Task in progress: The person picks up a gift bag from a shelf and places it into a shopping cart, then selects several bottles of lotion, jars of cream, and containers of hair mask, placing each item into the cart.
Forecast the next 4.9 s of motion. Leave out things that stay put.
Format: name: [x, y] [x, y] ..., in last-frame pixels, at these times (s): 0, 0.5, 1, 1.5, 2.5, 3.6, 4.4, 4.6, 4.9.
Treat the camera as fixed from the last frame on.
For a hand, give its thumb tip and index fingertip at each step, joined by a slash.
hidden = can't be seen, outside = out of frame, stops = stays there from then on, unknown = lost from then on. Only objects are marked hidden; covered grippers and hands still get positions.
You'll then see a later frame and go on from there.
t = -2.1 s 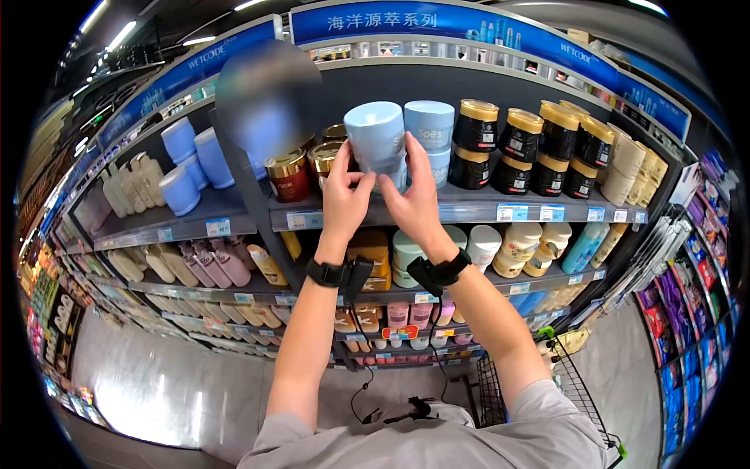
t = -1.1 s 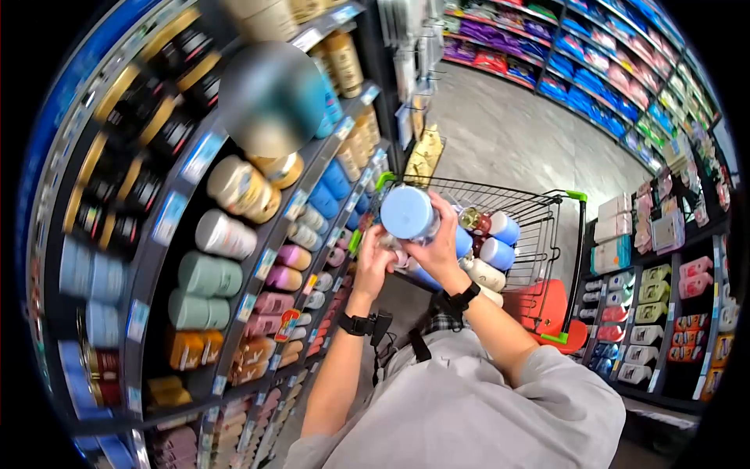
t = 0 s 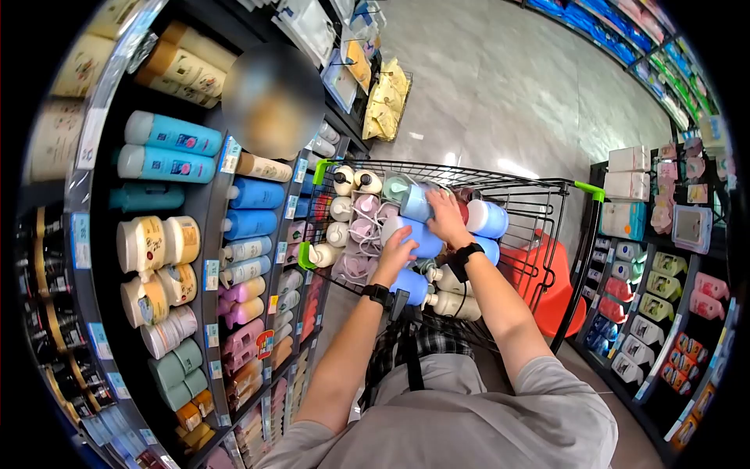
light blue Spes jar: [97, 427] [97, 427] [97, 427] [97, 427] [129, 452] [363, 284] [349, 266] [351, 268] [359, 271]
left hand: [414, 238]/[410, 223] [354, 297]/[354, 277] [208, 391]/[195, 376] [123, 455]/[114, 450] [150, 467]/[135, 462] [357, 312]/[349, 286] [362, 293]/[350, 278] [362, 294]/[352, 281] [355, 297]/[350, 283]
right hand: [432, 217]/[428, 189] [404, 247]/[401, 228] [196, 388]/[180, 377] [125, 455]/[103, 442] [151, 464]/[121, 460] [358, 312]/[376, 259] [358, 285]/[360, 250] [362, 285]/[360, 250] [376, 261]/[376, 246]

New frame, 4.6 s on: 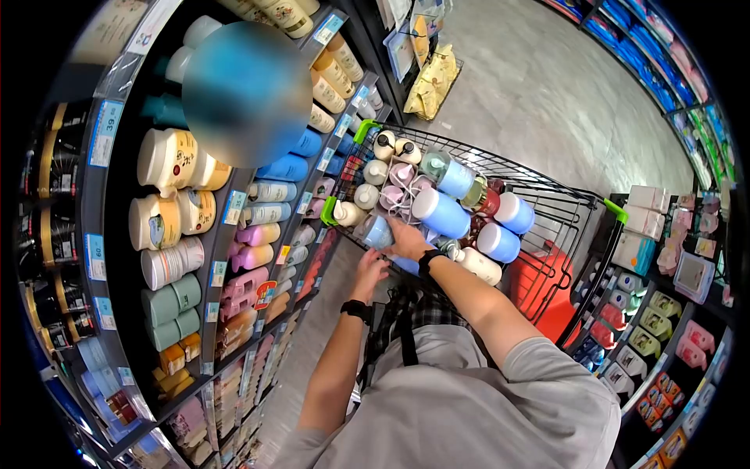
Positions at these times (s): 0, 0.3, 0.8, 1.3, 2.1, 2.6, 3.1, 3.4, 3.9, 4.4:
small black jar with gold lid: [66, 199] [66, 199] [66, 199] [66, 199] [69, 231] [89, 271] [183, 224] [284, 194] [393, 186] [399, 197]
left hand: [384, 258]/[374, 245] [377, 260]/[372, 246] [307, 289]/[307, 269] [137, 369]/[121, 358] [61, 358]/[59, 346] [102, 417]/[88, 411] [148, 376]/[126, 344] [234, 279]/[218, 249] [386, 190]/[376, 183] [399, 213]/[398, 209]
right hand: [385, 250]/[390, 215] [404, 229]/[406, 215] [318, 253]/[315, 238] [119, 359]/[105, 344] [94, 362]/[60, 332] [112, 401]/[89, 406] [161, 360]/[120, 347] [255, 288]/[257, 229] [387, 214]/[403, 170] [411, 214]/[413, 180]

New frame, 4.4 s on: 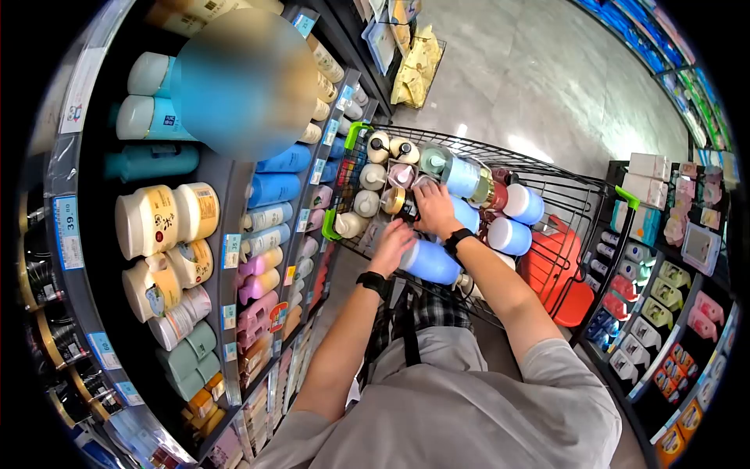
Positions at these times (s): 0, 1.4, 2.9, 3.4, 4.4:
small black jar with gold lid: [43, 284] [43, 284] [170, 284] [390, 162] [422, 168]
left hand: [405, 223]/[403, 216] [127, 441]/[108, 431] [188, 420]/[149, 381] [384, 190]/[377, 178] [422, 194]/[419, 183]
right hand: [417, 221]/[415, 185] [104, 409]/[83, 395] [204, 405]/[167, 434] [392, 197]/[407, 149] [430, 188]/[438, 149]

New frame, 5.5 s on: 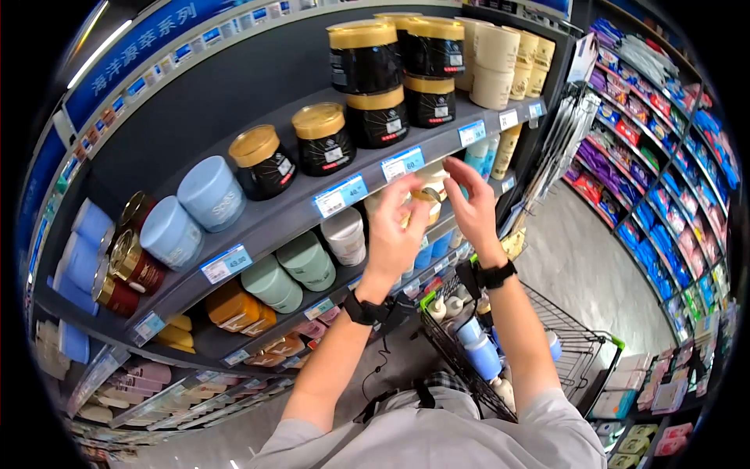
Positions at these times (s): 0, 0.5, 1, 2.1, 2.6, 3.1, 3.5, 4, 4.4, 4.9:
large black jar with gold lid: [364, 56] [364, 55] [374, 50] [471, 286] [455, 306] stops
large black jar with gold lid: [435, 47] [435, 47] [435, 47] [435, 47] [435, 47] [435, 47] [435, 47] [436, 47] [437, 48] [505, 117]
left hand: [424, 203]/[420, 178] [356, 60]/[318, 54] [373, 84]/[330, 58] [473, 290]/[466, 290] [451, 313]/[444, 317] [459, 296]/[454, 295] [456, 209]/[452, 195] [446, 69]/[423, 48] [462, 62]/[434, 45] [499, 152]/[480, 114]
right hand: [446, 178]/[449, 159] [372, 90]/[407, 55] [380, 98]/[421, 51] [469, 302]/[485, 281] [458, 324]/[469, 305] [488, 282]/[487, 277] [466, 182]/[467, 169] [443, 71]/[470, 55] [440, 72]/[466, 53] [489, 151]/[538, 116]

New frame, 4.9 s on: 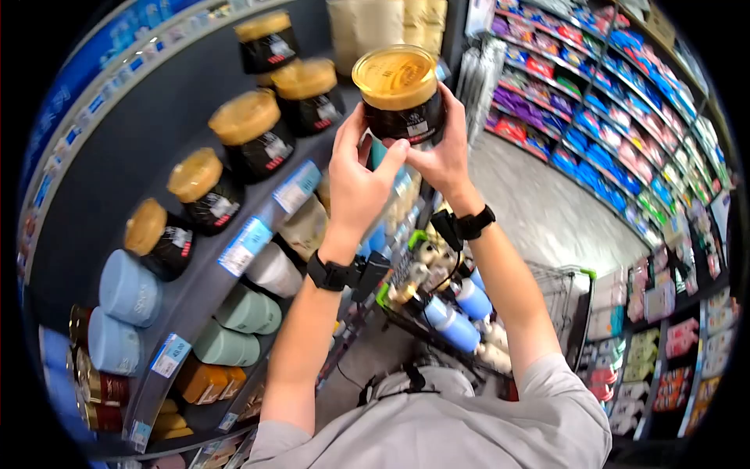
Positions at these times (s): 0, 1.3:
large black jar with gold lid: [400, 95] [431, 272]
left hand: [400, 140]/[368, 102] [434, 281]/[429, 281]
right hand: [389, 140]/[438, 84] [437, 287]/[444, 260]

